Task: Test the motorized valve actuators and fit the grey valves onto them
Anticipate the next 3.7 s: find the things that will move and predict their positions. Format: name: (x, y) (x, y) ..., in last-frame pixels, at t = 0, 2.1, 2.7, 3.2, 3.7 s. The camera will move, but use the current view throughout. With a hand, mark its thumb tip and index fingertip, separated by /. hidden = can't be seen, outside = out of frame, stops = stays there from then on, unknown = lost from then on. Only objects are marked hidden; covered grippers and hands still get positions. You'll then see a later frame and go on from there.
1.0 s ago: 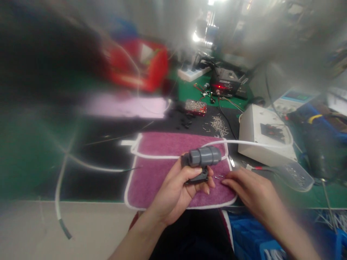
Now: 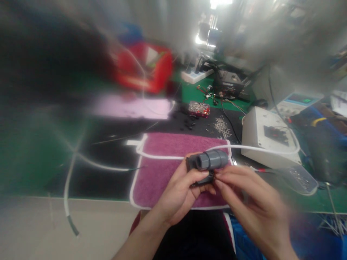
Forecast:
black valve actuator with grey valve and white cable: (207, 166) (229, 231) (229, 238) (231, 246) (232, 250)
left hand: (207, 173)/(205, 159) outside/(226, 203) outside/(226, 213) outside/(228, 216) outside/(228, 217)
right hand: (224, 183)/(219, 181) (232, 180)/(227, 179) (242, 214)/(241, 221) (241, 229)/(239, 236) (239, 236)/(241, 239)

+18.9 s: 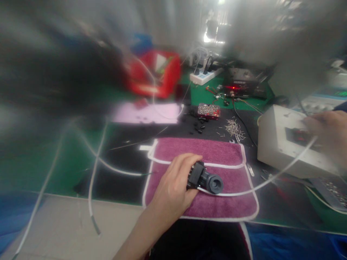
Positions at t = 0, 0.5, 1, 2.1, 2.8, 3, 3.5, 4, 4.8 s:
black valve actuator with grey valve and white cable: (204, 180) (204, 180) (204, 180) (204, 179) (204, 179) (204, 179) (204, 179) (203, 180) (214, 179)
left hand: (192, 181)/(201, 160) (192, 182)/(201, 160) (192, 181)/(201, 159) (191, 181)/(201, 159) (191, 182)/(201, 159) (191, 180)/(201, 160) (191, 181)/(201, 159) (191, 181)/(201, 159) (211, 195)/(227, 176)

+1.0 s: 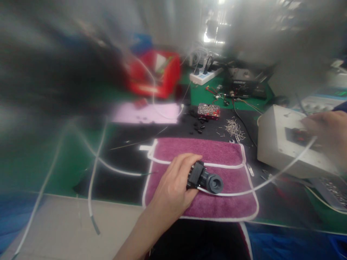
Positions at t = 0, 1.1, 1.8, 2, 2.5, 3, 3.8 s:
black valve actuator with grey valve and white cable: (204, 180) (204, 179) (203, 179) (204, 179) (204, 179) (203, 180) (214, 179)
left hand: (192, 181)/(201, 159) (191, 181)/(201, 159) (191, 182)/(201, 159) (191, 180)/(201, 160) (191, 181)/(201, 159) (191, 181)/(200, 159) (210, 195)/(227, 176)
right hand: (305, 122)/(307, 125) (303, 120)/(306, 124) (304, 120)/(307, 122) (303, 120)/(307, 123) (303, 120)/(307, 122) (304, 121)/(307, 122) (329, 138)/(324, 136)

